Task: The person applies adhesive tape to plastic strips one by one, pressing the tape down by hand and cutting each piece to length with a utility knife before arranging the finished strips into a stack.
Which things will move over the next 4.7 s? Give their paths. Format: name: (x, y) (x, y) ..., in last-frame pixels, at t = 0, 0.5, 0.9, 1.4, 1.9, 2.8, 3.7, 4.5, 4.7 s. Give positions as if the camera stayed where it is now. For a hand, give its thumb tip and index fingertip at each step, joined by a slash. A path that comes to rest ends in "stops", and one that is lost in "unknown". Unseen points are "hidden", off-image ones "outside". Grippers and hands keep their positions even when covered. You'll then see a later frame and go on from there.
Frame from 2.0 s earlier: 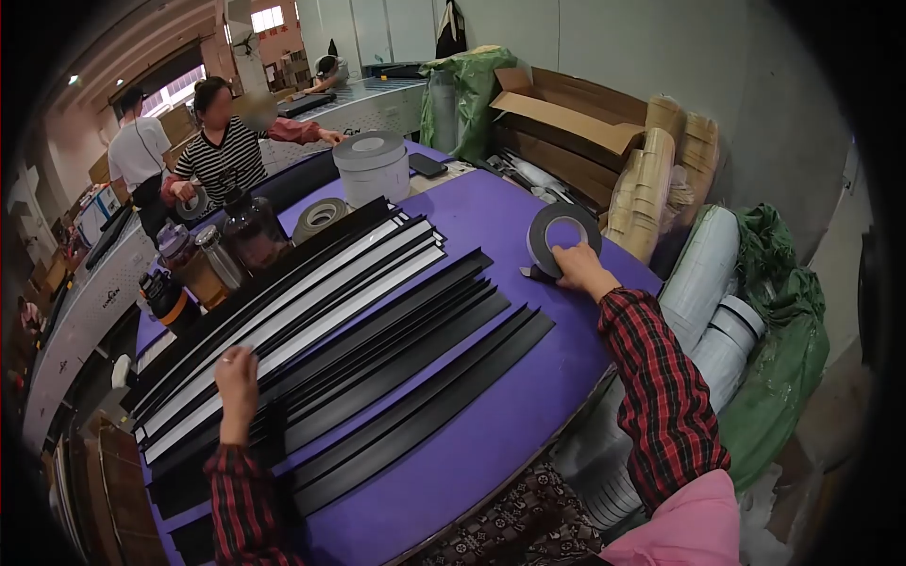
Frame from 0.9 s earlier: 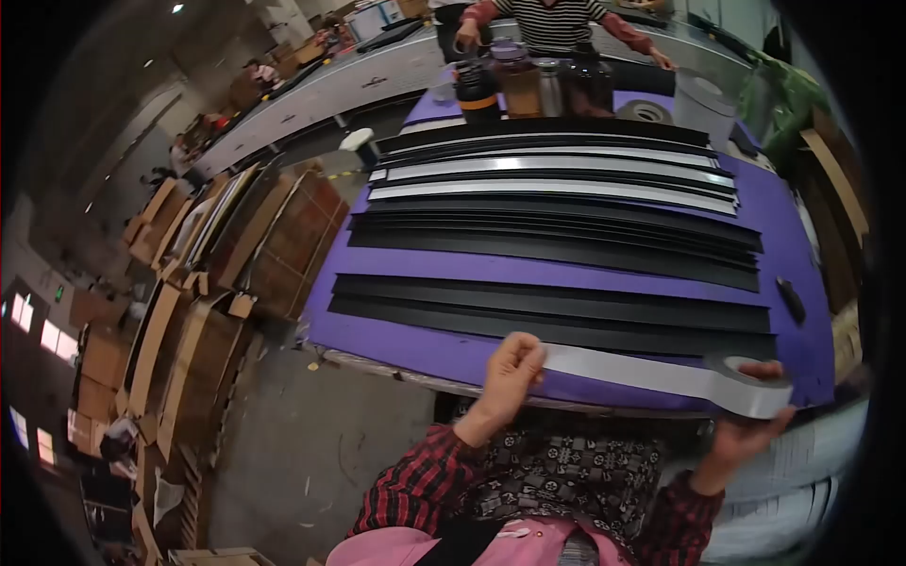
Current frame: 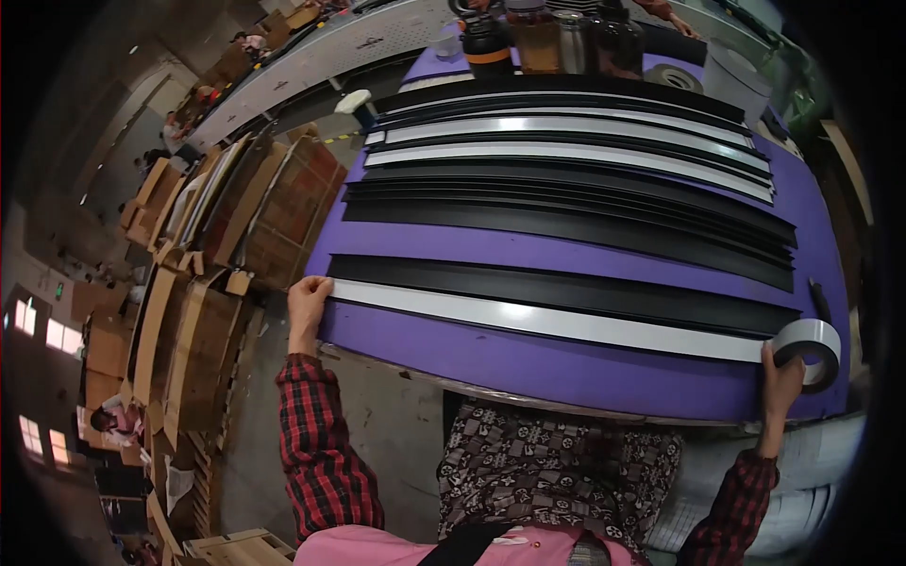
roll of adhesive tape: (806, 354) (803, 355) (802, 358) (817, 364) (845, 362) (848, 374) (848, 374) (834, 371) (824, 364)
black utility knife: (820, 301) (820, 301) (820, 301) (820, 301) (820, 301) (836, 331) (812, 286) (813, 298) (813, 298)
long black plastic strip: (552, 323) (552, 323) (552, 323) (552, 323) (552, 323) (552, 323) (552, 323) (594, 325) (566, 317)
left hand: (326, 282)/(326, 284) (321, 277)/(318, 284) (321, 276)/(317, 281) (720, 353)/(733, 346) (753, 365)/(769, 348) (754, 365)/(770, 346) (752, 367)/(769, 347) (750, 350)/(755, 338) (638, 328)/(637, 321)
right hand: (769, 345)/(782, 348) (760, 349)/(772, 368) (760, 345)/(775, 353) (799, 347)/(805, 336) (816, 347)/(830, 353) (830, 335)/(837, 330) (807, 290)/(818, 294) (803, 371)/(817, 369) (792, 364)/(807, 352)

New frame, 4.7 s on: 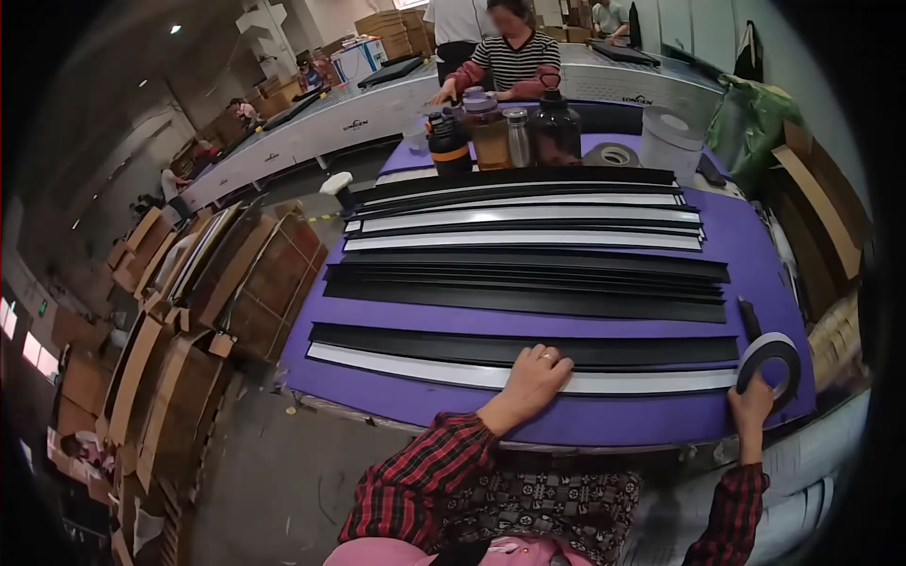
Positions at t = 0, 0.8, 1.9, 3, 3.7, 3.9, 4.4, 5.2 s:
roll of adhesive tape: (769, 372) (751, 381) (662, 400) (756, 416) (743, 397) (740, 395) (735, 397) (788, 391)
long black plastic strip: (517, 379) (538, 225) (529, 225) stops
left hand: (562, 373)/(561, 368) (567, 210)/(573, 197) (605, 409)/(606, 384) (309, 329)/(309, 331) (305, 332)/(304, 332) (307, 331)/(306, 332) (379, 312)/(376, 302) (685, 407)/(700, 394)
right hand: (732, 382)/(747, 367) (711, 385)/(728, 366) (647, 427)/(663, 377) (723, 408)/(734, 399) (697, 395)/(717, 405) (696, 391)/(713, 403) (690, 393)/(721, 381) (756, 389)/(776, 388)

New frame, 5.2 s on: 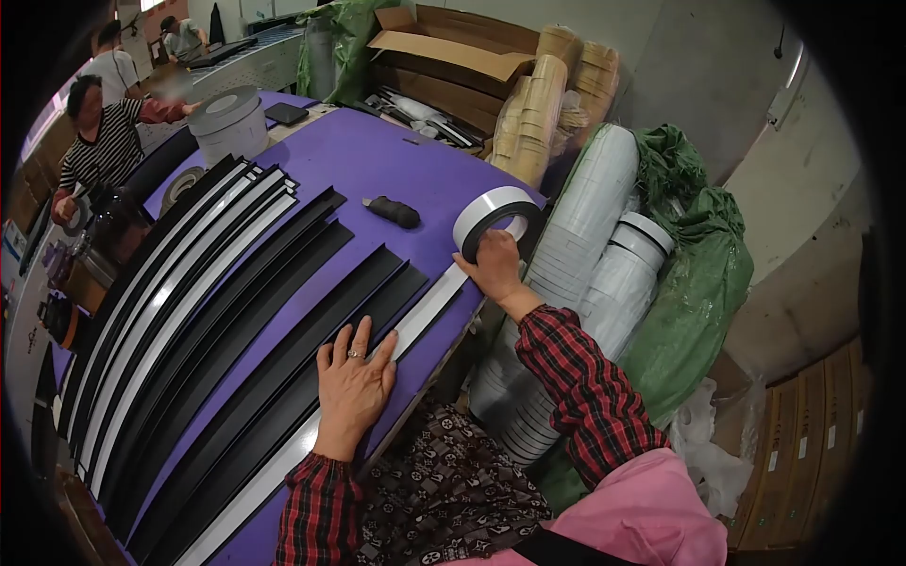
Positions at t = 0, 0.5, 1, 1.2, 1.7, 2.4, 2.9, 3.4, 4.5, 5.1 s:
roll of adhesive tape: (497, 224) (466, 214) (466, 214) (466, 214) (466, 214) (412, 313) (467, 260) (458, 209) (358, 360) (487, 276)
black utility knife: (394, 212) (384, 208) (476, 290) (468, 288) (394, 207) stops
long black plastic strip: (311, 432) (311, 432) (311, 432) (311, 432) (311, 432) (290, 432) (290, 426) (173, 333) (170, 318) (170, 318)
left hand: (389, 362)/(392, 336) (390, 366)/(390, 338) (389, 365)/(388, 335) (390, 365)/(389, 335) (390, 366)/(390, 339) (378, 379)/(373, 358) (335, 430)/(325, 408) (126, 370)/(126, 363) (309, 447)/(294, 419) outside
right hand: (457, 257)/(479, 235) (378, 220)/(382, 201) (470, 301)/(472, 278) (463, 298)/(466, 280) (393, 221)/(393, 196) (409, 372)/(418, 353) (451, 312)/(468, 288) (425, 252)/(448, 229) (346, 413)/(330, 364) (466, 303)/(459, 261)

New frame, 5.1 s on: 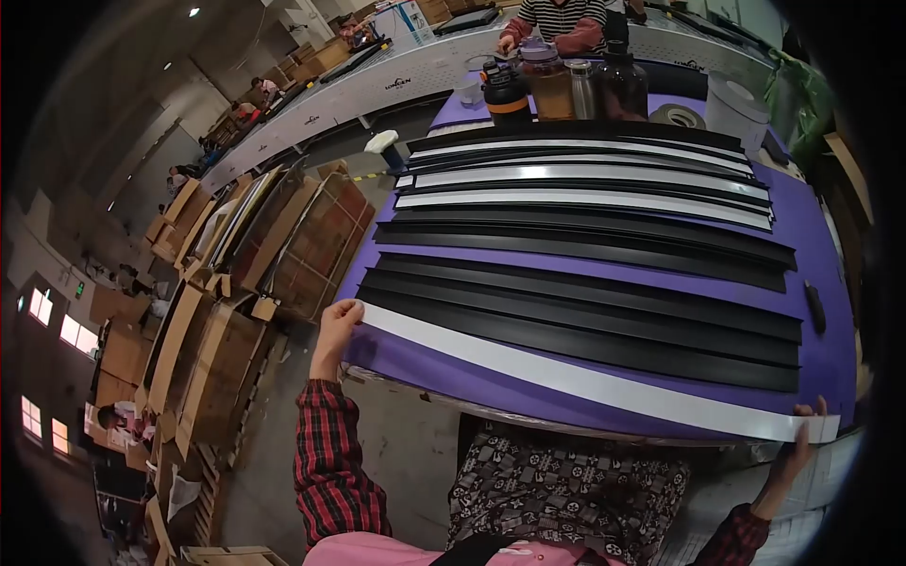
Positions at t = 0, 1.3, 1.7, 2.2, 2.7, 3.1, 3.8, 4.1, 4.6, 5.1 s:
roll of adhesive tape: (813, 426) (778, 374) (788, 371) (840, 381) (840, 361) (835, 356) (857, 367) (843, 360) (838, 356) (834, 353)
left hand: (361, 303)/(366, 307) (347, 284)/(337, 285) (725, 382)/(740, 372) (732, 384)/(747, 368) (731, 382)/(747, 366) (754, 392)/(772, 379) (730, 396)/(756, 375) (729, 395)/(753, 377) (743, 394)/(762, 380) (780, 397)/(796, 377)
right hand: (802, 425)/(819, 397) (740, 369)/(760, 362) (785, 365)/(791, 347) (819, 370)/(833, 369) (822, 361)/(838, 358) (814, 312)/(815, 312) (837, 360)/(848, 369) (820, 369)/(833, 372) (817, 373)/(832, 371) (815, 374)/(831, 371)

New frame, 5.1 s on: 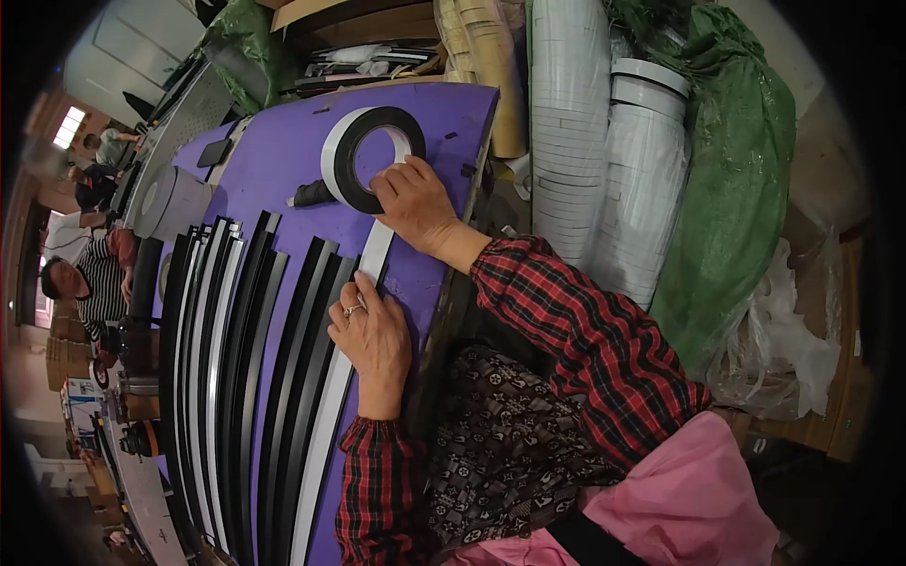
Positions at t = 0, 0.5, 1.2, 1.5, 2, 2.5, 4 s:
roll of adhesive tape: (374, 158) (397, 147) (366, 157) (366, 157) (366, 157) (366, 157) (372, 227)
black utility knife: (313, 194) (313, 194) (307, 192) (324, 185) (391, 256) (286, 203) (308, 201)
long black plastic strip: (328, 410) (328, 410) (328, 410) (328, 410) (328, 410) (328, 410) (348, 450)
left hand: (383, 300)/(360, 277) (384, 299)/(368, 265) (370, 376)/(352, 350) (361, 371)/(339, 348) unknown
right hand: (381, 212)/(377, 185) (377, 203)/(389, 172) (312, 191)/(310, 188) (328, 190)/(313, 169) (392, 274)/(380, 250) (285, 224)/(277, 197) (384, 286)/(378, 269)

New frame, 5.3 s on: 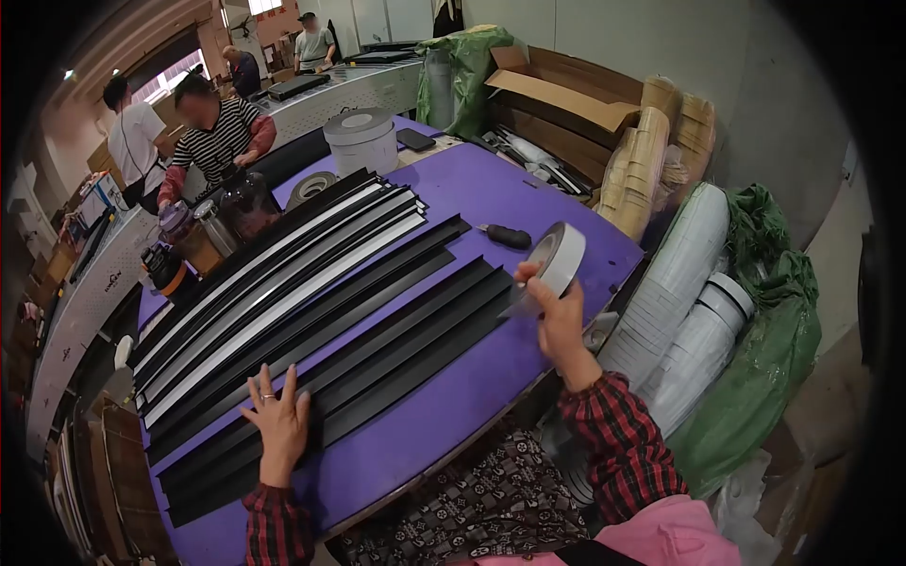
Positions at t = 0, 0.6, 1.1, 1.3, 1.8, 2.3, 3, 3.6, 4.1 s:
roll of adhesive tape: (556, 260) (425, 396) (520, 305) (497, 303) (498, 306) (491, 311) (572, 236) (556, 238) (556, 238)
black utility knife: (505, 236) (505, 236) (505, 236) (505, 236) (505, 236) (505, 236) (505, 236) (494, 233) (544, 285)
left hand: (308, 397)/(296, 374) (346, 468)/(342, 463) (166, 520)/(168, 523) (166, 511)/(168, 513) (171, 516)/(172, 518) (200, 460)/(192, 454) (440, 359)/(453, 336) stops
right hand: (534, 279)/(536, 265) (454, 410)/(434, 350) (490, 323)/(491, 306) (458, 332)/(473, 320) (452, 336)/(478, 324) (444, 342)/(467, 330) (534, 259)/(554, 247) (490, 230)/(498, 216) (538, 294)/(550, 282)

